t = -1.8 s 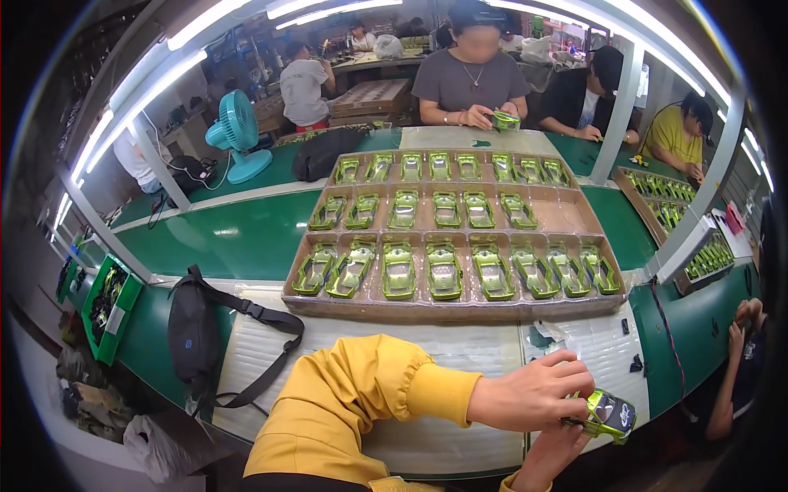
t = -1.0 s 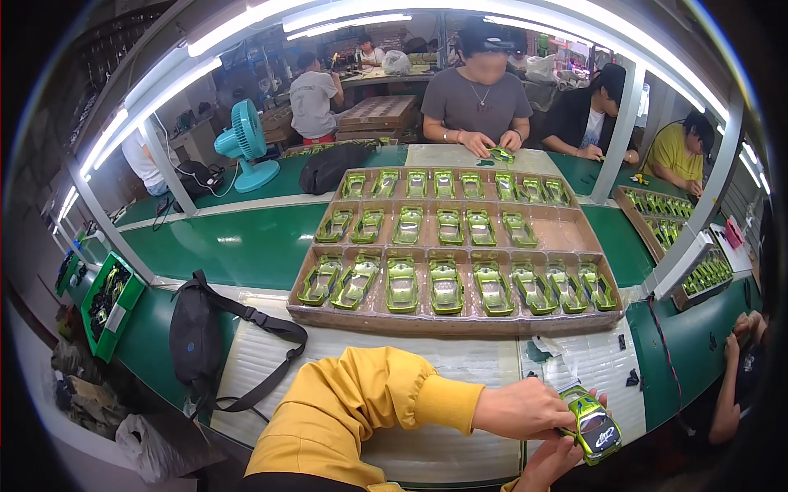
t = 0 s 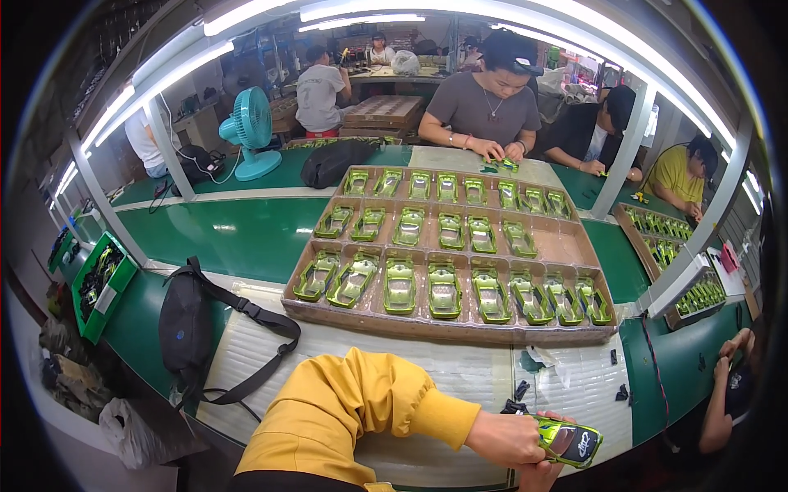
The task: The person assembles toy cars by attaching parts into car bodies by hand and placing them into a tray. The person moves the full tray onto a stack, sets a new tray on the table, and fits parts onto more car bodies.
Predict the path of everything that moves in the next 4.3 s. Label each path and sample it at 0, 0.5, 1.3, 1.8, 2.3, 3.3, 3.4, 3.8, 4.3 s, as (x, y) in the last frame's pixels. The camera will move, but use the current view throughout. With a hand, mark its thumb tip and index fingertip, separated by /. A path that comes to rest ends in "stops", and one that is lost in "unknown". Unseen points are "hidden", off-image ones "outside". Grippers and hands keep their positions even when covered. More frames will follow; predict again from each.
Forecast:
green toy car body: (564, 440) (583, 435) (568, 230) (570, 249) (557, 251) stops
cardboard tray of upturned car bodies: (449, 241) (449, 241) (449, 241) (449, 241) (449, 241) (449, 241) (449, 241) (449, 241) (468, 252)
left hand: (528, 472)/(522, 454) (543, 461)/(529, 444) (561, 207)/(559, 219) (574, 252)/(550, 231) (563, 295)/(562, 262) (491, 334)/(500, 312) (489, 333)/(487, 319) (484, 334)/(483, 323) (362, 253)/(355, 225)
right hand: (545, 466)/(561, 415) (558, 461)/(579, 417) (569, 430)/(581, 415) (568, 434)/(578, 421) (568, 430)/(571, 420) (576, 428)/(580, 414) (579, 426)/(583, 411) (600, 367)/(585, 359) (597, 334)/(588, 330)

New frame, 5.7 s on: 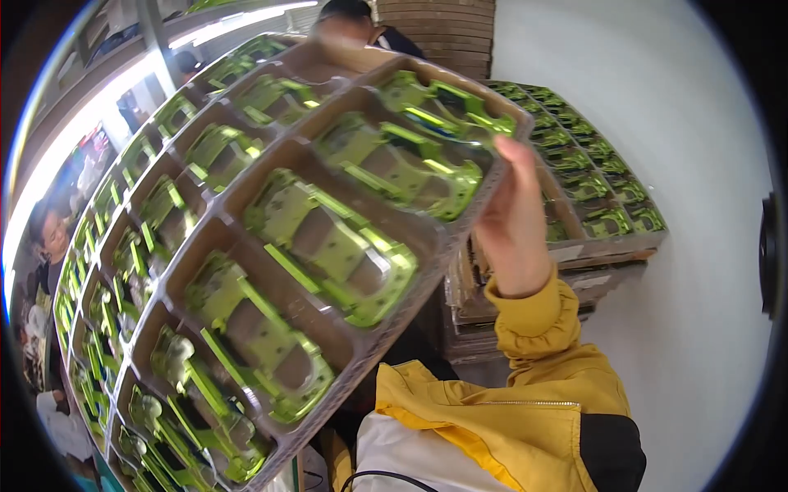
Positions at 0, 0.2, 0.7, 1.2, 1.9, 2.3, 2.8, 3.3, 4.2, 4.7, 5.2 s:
green toy car body: (281, 98) (479, 83) (546, 105) (517, 102) (491, 97) (490, 94) (489, 89) (488, 85) hidden hidden hidden
cardboard tray of upturned car bodies: (215, 191) (315, 164) (455, 138) (447, 153) (489, 159) (484, 152) (504, 167) (554, 164) (522, 157) hidden hidden
left hand: (177, 459)/(172, 441) (187, 435)/(170, 406) (277, 267)/(282, 258) (372, 270)/(381, 259) (277, 193)/(263, 175) (445, 251)/(414, 201) (487, 341)/(478, 325) (478, 352)/(472, 330) (509, 297)/(500, 259) (486, 289)/(484, 245) (287, 358)/(281, 355)
right hand: (505, 137)/(479, 128) (606, 165)/(582, 149) (624, 165)/(616, 164) (599, 223)/(608, 188) (623, 324)/(630, 298) (690, 288)/(686, 266) (666, 261)/(670, 252) (699, 280)/(688, 285) (684, 260)/(679, 254) (464, 192)/(466, 179) (246, 343)/(248, 344)

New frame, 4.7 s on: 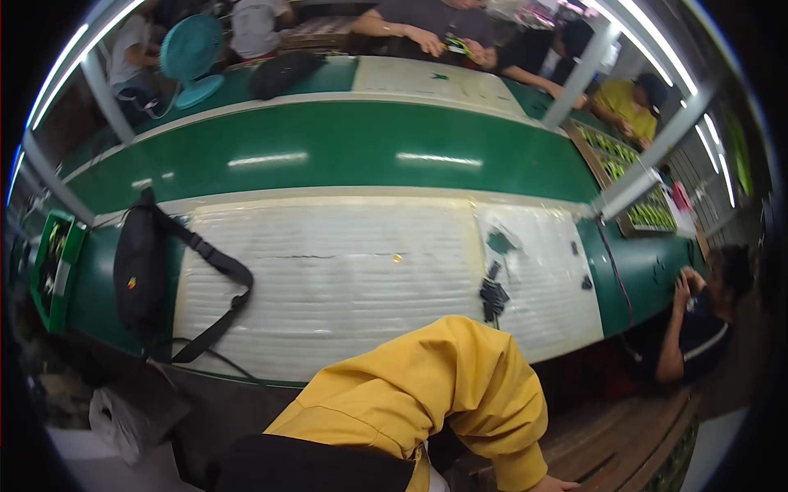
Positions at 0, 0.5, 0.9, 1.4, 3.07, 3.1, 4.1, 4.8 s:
cardboard tray of upright car bodies: hidden hidden hidden hidden (370, 42) (370, 42) (442, 139) (430, 139)
green toy car body: hidden hidden hidden hidden (214, 22) (212, 19) (272, 157) (316, 172)
left hand: outside (462, 371)/(464, 364) (464, 368)/(464, 366) (453, 339)/(457, 339) (253, 32)/(253, 43) (255, 31)/(256, 42) (344, 170)/(347, 176) (379, 238)/(379, 231)
right hand: (606, 488)/(614, 482) (486, 346)/(483, 347) (462, 333)/(466, 334) (457, 336)/(462, 341) (478, 141)/(471, 151) (489, 143)/(476, 149) (575, 201)/(566, 203) (572, 263)/(573, 250)

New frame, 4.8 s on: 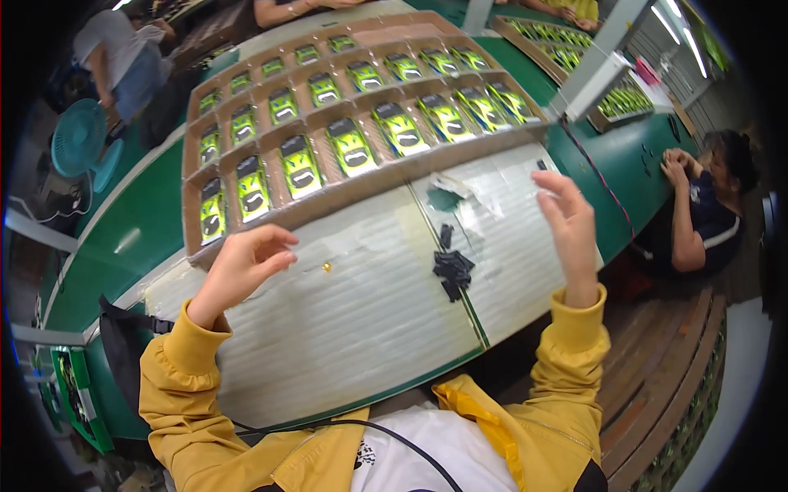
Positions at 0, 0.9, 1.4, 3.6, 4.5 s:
green toy car body: (212, 212) (212, 212) (215, 213) (456, 357) (456, 360)
small black plastic part: hidden (388, 291) hidden (440, 379) (446, 381)
left hand: (292, 256)/(293, 245) (378, 296)/(381, 286) (389, 301)/(394, 279) (420, 369)/(438, 362) (418, 376)/(439, 372)
right hand: (540, 195)/(537, 177) (301, 193)/(302, 180) (210, 227)/(232, 194) (414, 382)/(457, 335) (407, 391)/(449, 347)

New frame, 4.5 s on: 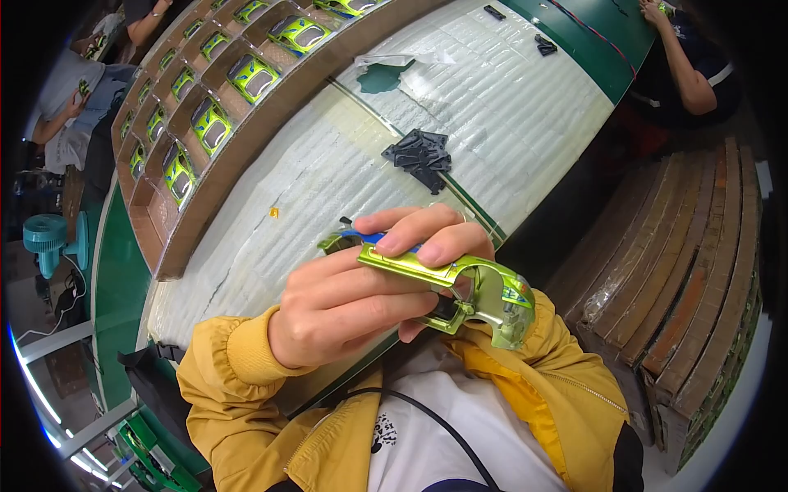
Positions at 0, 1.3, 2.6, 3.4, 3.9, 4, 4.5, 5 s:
green toy car body: (437, 277) (439, 270) (441, 277) (435, 250) (472, 243) (480, 245) (436, 215) (409, 215)
small black plastic part: hidden hidden hidden hidden hidden hidden (349, 181) (389, 207)
left hand: (405, 310)/(425, 298) (387, 273)/(394, 198) (379, 212)/(398, 190) (378, 237)/(371, 173) (407, 178)/(416, 147) (406, 140)/(413, 121) (341, 187)/(343, 175) (369, 213)/(365, 197)
right hand: (394, 337)/(420, 259) (395, 286)/(403, 238) (409, 261)/(428, 236) (416, 224)/(405, 165) (478, 287)/(460, 201) (493, 289)/(471, 202) (442, 266)/(441, 182) (398, 262)/(419, 189)

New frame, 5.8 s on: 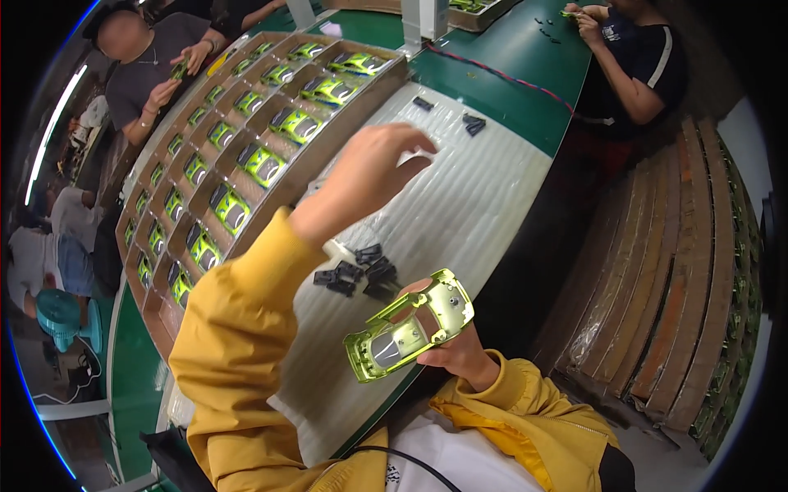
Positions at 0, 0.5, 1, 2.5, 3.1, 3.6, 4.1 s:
small black plastic pieces: (473, 124) (443, 150) (376, 199) hidden hidden hidden hidden
left hand: (421, 165)/(424, 152) (423, 159)/(427, 153) (154, 156)/(152, 116) (734, 173)/(741, 156) (748, 184)/(740, 146) (745, 142)/(734, 124) (751, 191)/(741, 172)
right hand: (407, 361)/(405, 291) (401, 365)/(398, 295) (410, 359)/(399, 290) (448, 327)/(431, 289) (501, 254)/(495, 228) (426, 307)/(420, 274) (558, 223)/(572, 191)

